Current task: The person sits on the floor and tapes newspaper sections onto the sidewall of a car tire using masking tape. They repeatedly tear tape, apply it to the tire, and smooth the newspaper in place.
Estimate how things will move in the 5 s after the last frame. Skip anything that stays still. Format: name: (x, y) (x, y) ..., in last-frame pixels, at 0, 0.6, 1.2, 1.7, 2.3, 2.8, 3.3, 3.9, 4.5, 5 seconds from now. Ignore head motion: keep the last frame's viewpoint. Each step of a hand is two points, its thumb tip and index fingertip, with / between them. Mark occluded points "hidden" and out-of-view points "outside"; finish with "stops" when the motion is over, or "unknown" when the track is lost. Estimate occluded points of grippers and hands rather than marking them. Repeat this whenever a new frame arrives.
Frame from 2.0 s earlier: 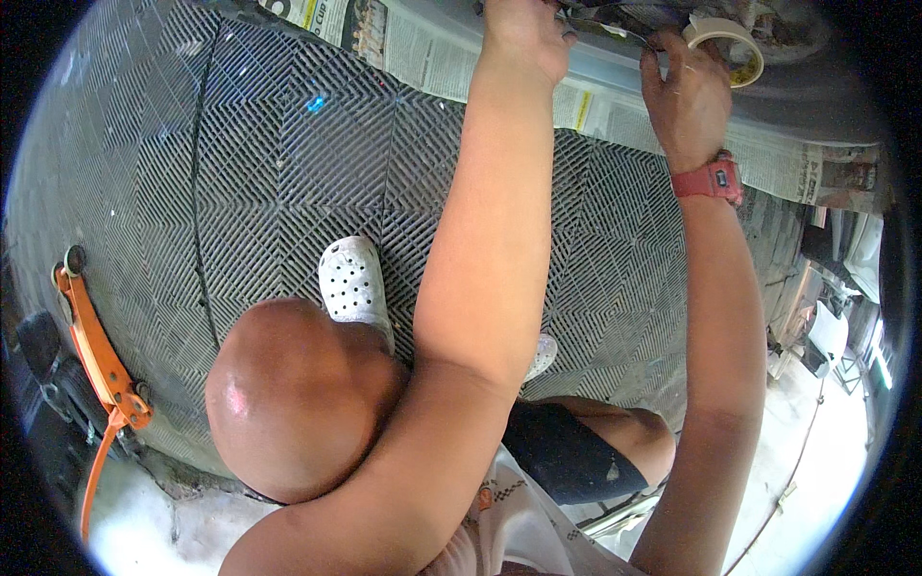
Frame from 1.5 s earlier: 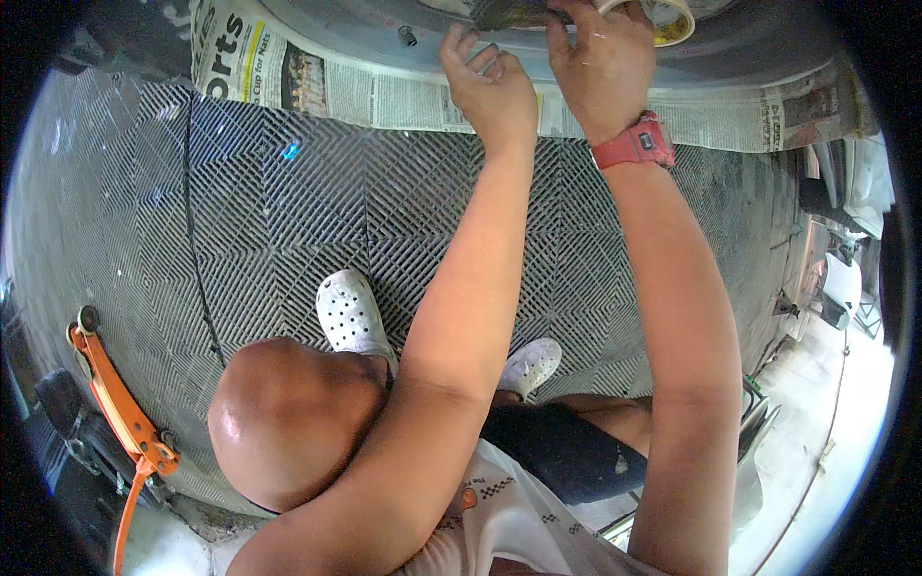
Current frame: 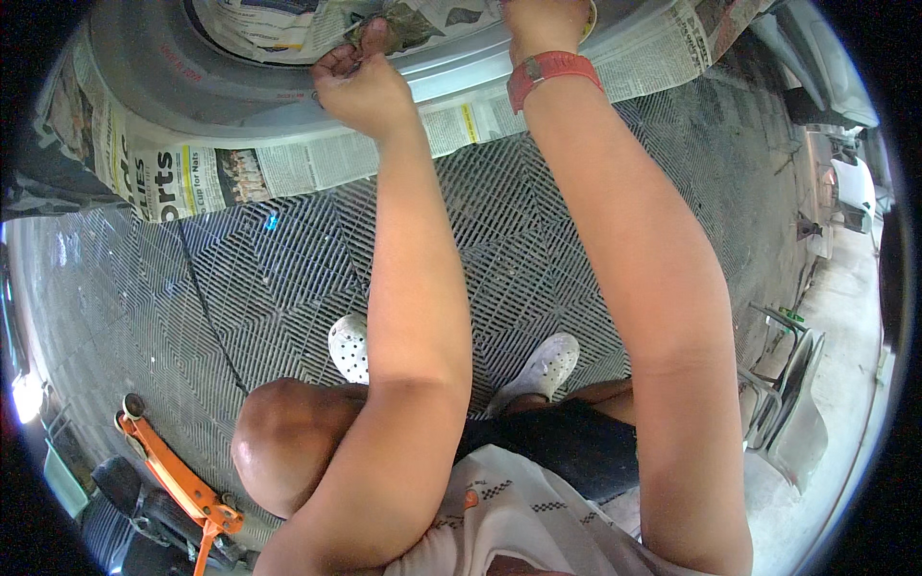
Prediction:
masking tape roll: (588, 17) (518, 79) (573, 205) (632, 166) (614, 171) (600, 101) outside outside outside (597, 1)
newspaper piece with color photo: (429, 20) (447, 16) (470, 69) (470, 69) (470, 69) (466, 18) (422, 12) outside outside outside
short masking tape strip: hidden hidden (538, 152) (561, 175) (558, 168) (532, 119) hidden hidden hidden hidden
left hand: (377, 25)/(352, 55) (380, 43)/(383, 48) (524, 118)/(510, 122) (543, 176)/(534, 163) (514, 123)/(492, 110) (440, 22)/(430, 8) outside outside outside/(410, 1) outside/(414, 0)
right hand: outside (512, 91)/(532, 52) (565, 178)/(555, 176) (584, 167)/(594, 146) (587, 180)/(587, 181) (517, 119)/(526, 111) outside outside outside outside

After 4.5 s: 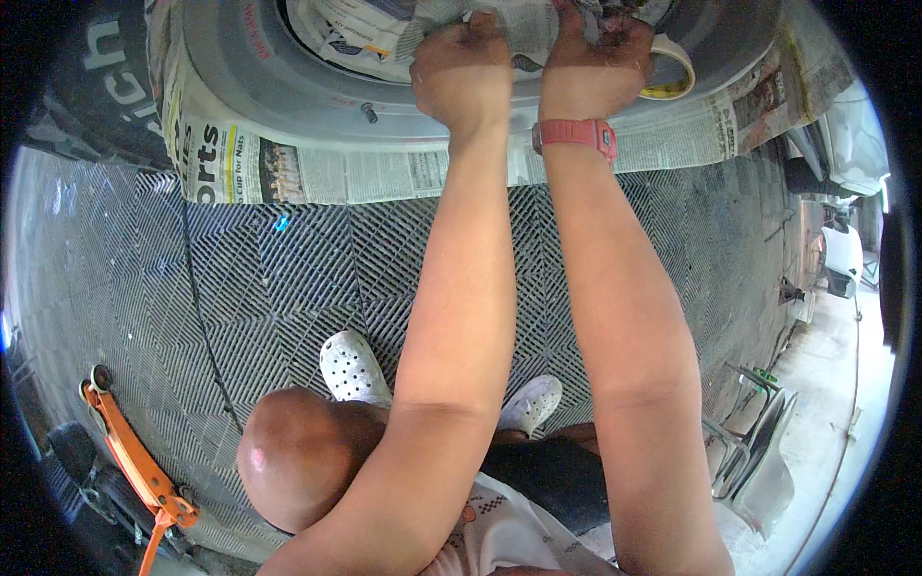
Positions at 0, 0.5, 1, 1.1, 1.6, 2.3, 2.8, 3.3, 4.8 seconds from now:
masking tape roll: (663, 69) (651, 78) (660, 85) (634, 100) (588, 200) (607, 134) (575, 63) (565, 39) (574, 44)
newspaper piece with color photo: (529, 36) (514, 36) (517, 39) (515, 38) (493, 58) stops
short masking tape strip: hidden hidden hidden hidden hidden (508, 101) (443, 78) (423, 61) hidden
left hand: (485, 13)/(478, 35) (463, 17)/(481, 36) (460, 8)/(479, 28) (463, 24)/(440, 27) (587, 182)/(578, 179) (486, 104)/(471, 104) (435, 83)/(409, 83) (418, 56)/(395, 64) (412, 54)/(396, 48)
right hand: (564, 6)/(597, 20) (542, 12)/(595, 23) (551, 24)/(600, 18) (533, 84)/(577, 58) (583, 212)/(595, 162) (503, 122)/(543, 83) (475, 76)/(483, 77) (457, 38)/(461, 35) (441, 21)/(495, 16)

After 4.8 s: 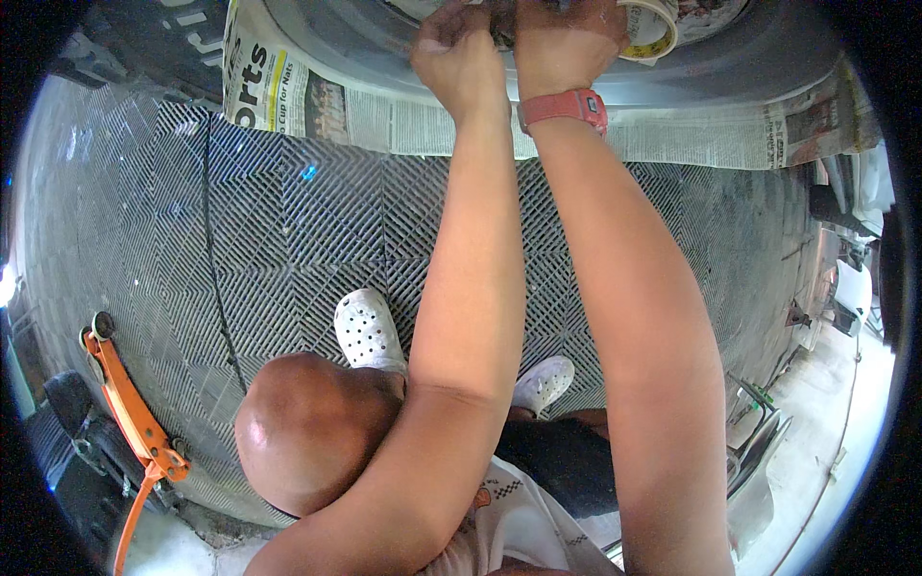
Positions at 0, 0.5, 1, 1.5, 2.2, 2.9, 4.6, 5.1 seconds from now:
masking tape roll: (647, 30) (632, 27) (643, 29) (629, 154) (664, 155) (676, 47) outside outside
short masking tape strip: hidden hidden hidden hidden (517, 63) (551, 36) hidden hidden
left hand: (477, 11)/(460, 3) outside/(476, 2) outside/(464, 6) (623, 130)/(613, 132) (488, 55)/(494, 60) (525, 65)/(501, 62) (494, 25)/(498, 20) (489, 21)/(491, 33)
right hand: outside outside outside (619, 177)/(638, 118) (617, 151)/(647, 121) (566, 43)/(572, 32) (501, 14)/(519, 5) (501, 13)/(514, 3)

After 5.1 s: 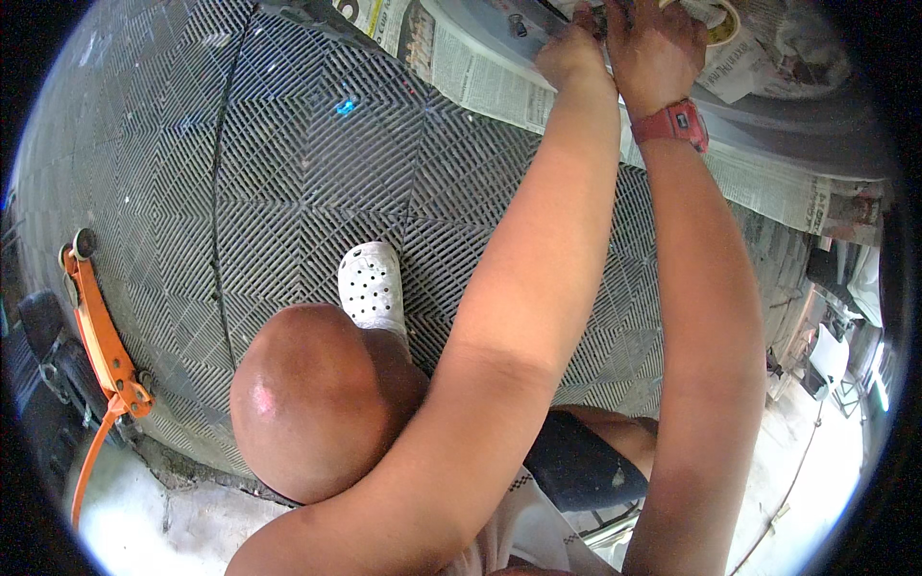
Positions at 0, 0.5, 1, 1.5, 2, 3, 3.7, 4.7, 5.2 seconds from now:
masking tape roll: (715, 20) (689, 239) (625, 154) (520, 202) (535, 190) (460, 189) (641, 202) (591, 52) (584, 47)
long masking tape strip: hidden hidden hidden hidden hidden (451, 103) (542, 199) outside outside
left hand: (578, 7)/(572, 18) (566, 24)/(564, 29) (570, 93)/(586, 81) (475, 48)/(529, 8) (487, 65)/(528, 9) (467, 3)/outside (521, 155)/(563, 119) (486, 48)/outside (489, 32)/outside
right hand: (607, 6)/(622, 2) (619, 247)/(630, 242) (574, 189)/(582, 180) (478, 205)/(481, 203) (491, 187)/(496, 191) (457, 185)/(458, 167) (626, 174)/(636, 158) outside/(527, 6) outside

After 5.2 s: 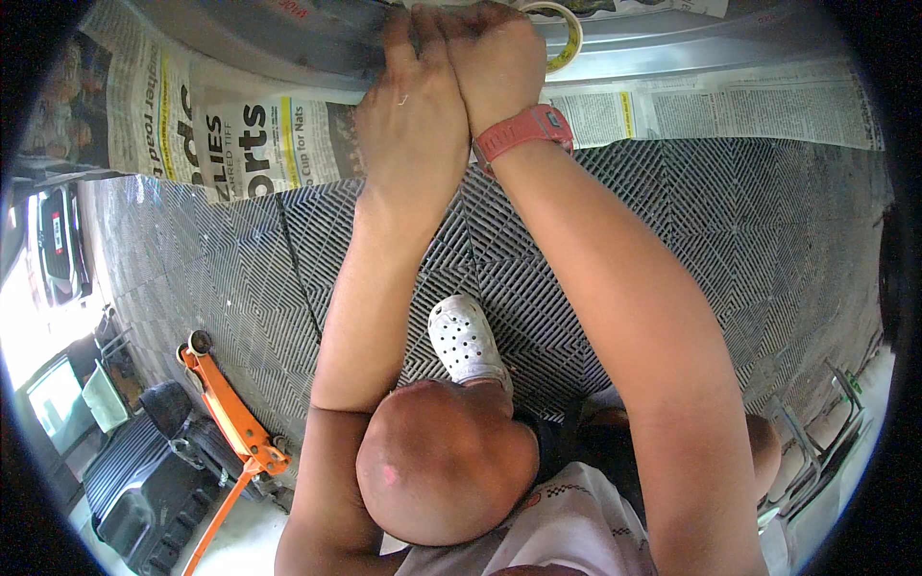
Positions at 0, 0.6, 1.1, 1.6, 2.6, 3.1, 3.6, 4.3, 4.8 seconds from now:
masking tape roll: (552, 36) (556, 37) (556, 33) (560, 45) (582, 44) (591, 52) (608, 55) (619, 46) (646, 65)
long masking tape strip: (439, 6) (436, 4) (438, 8) (464, 23) (467, 9) (484, 16) (499, 25) (505, 17) (539, 26)
left hand: (442, 81)/(431, 17) (445, 100)/(421, 29) (443, 71)/(428, 19) (446, 91)/(444, 19) (470, 81)/(450, 15) (459, 89)/(478, 21) (471, 79)/(477, 21) (506, 68)/(489, 38) (518, 72)/(514, 23)
right hand: (441, 14)/(460, 25) (436, 11)/(464, 23) (451, 17)/(459, 19) (461, 32)/(470, 28) (465, 17)/(494, 23) (488, 29)/(506, 27) (505, 36)/(530, 41) (522, 25)/(546, 26) (555, 43)/(573, 43)

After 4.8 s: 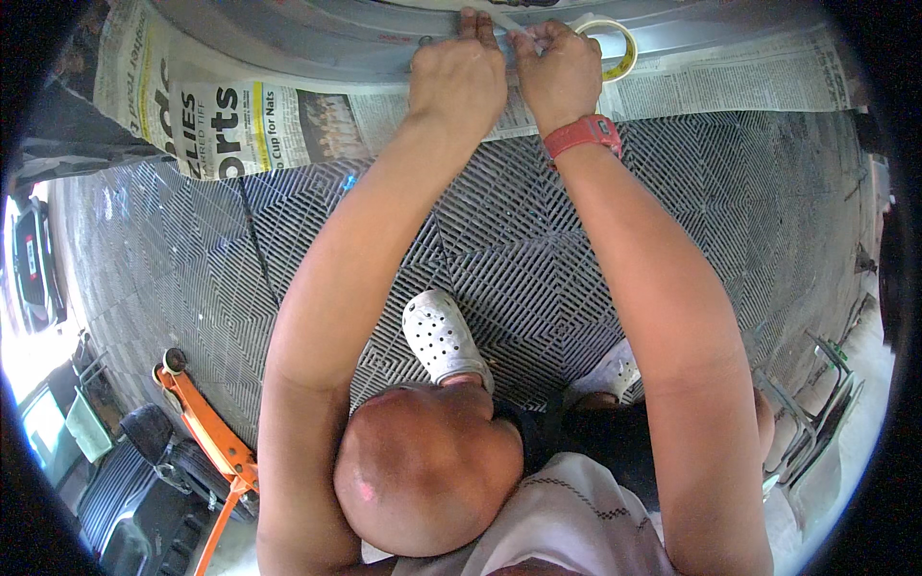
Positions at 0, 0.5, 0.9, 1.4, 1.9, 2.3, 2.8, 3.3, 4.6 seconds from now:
masking tape roll: (605, 50) (622, 31) (635, 41) (637, 34) (635, 181) (696, 214) (661, 191) (689, 187) (750, 141)
long masking tape strip: (498, 17) (501, 15) (524, 18) hidden hidden hidden hidden hidden hidden
left hand: (479, 63)/(474, 16) (486, 63)/(474, 16) (490, 64)/(483, 49) (489, 65)/(480, 46) (484, 72)/(484, 19) (470, 34)/(462, 27) outside (639, 75)/(601, 53) (691, 117)/(710, 89)
right hand: (514, 34)/(532, 33) (530, 17)/(545, 22) (553, 27)/(561, 27) (553, 12)/(559, 17) (608, 232)/(609, 220) (685, 258)/(689, 250) (654, 234)/(652, 229) (682, 205)/(698, 147) (720, 129)/(696, 83)

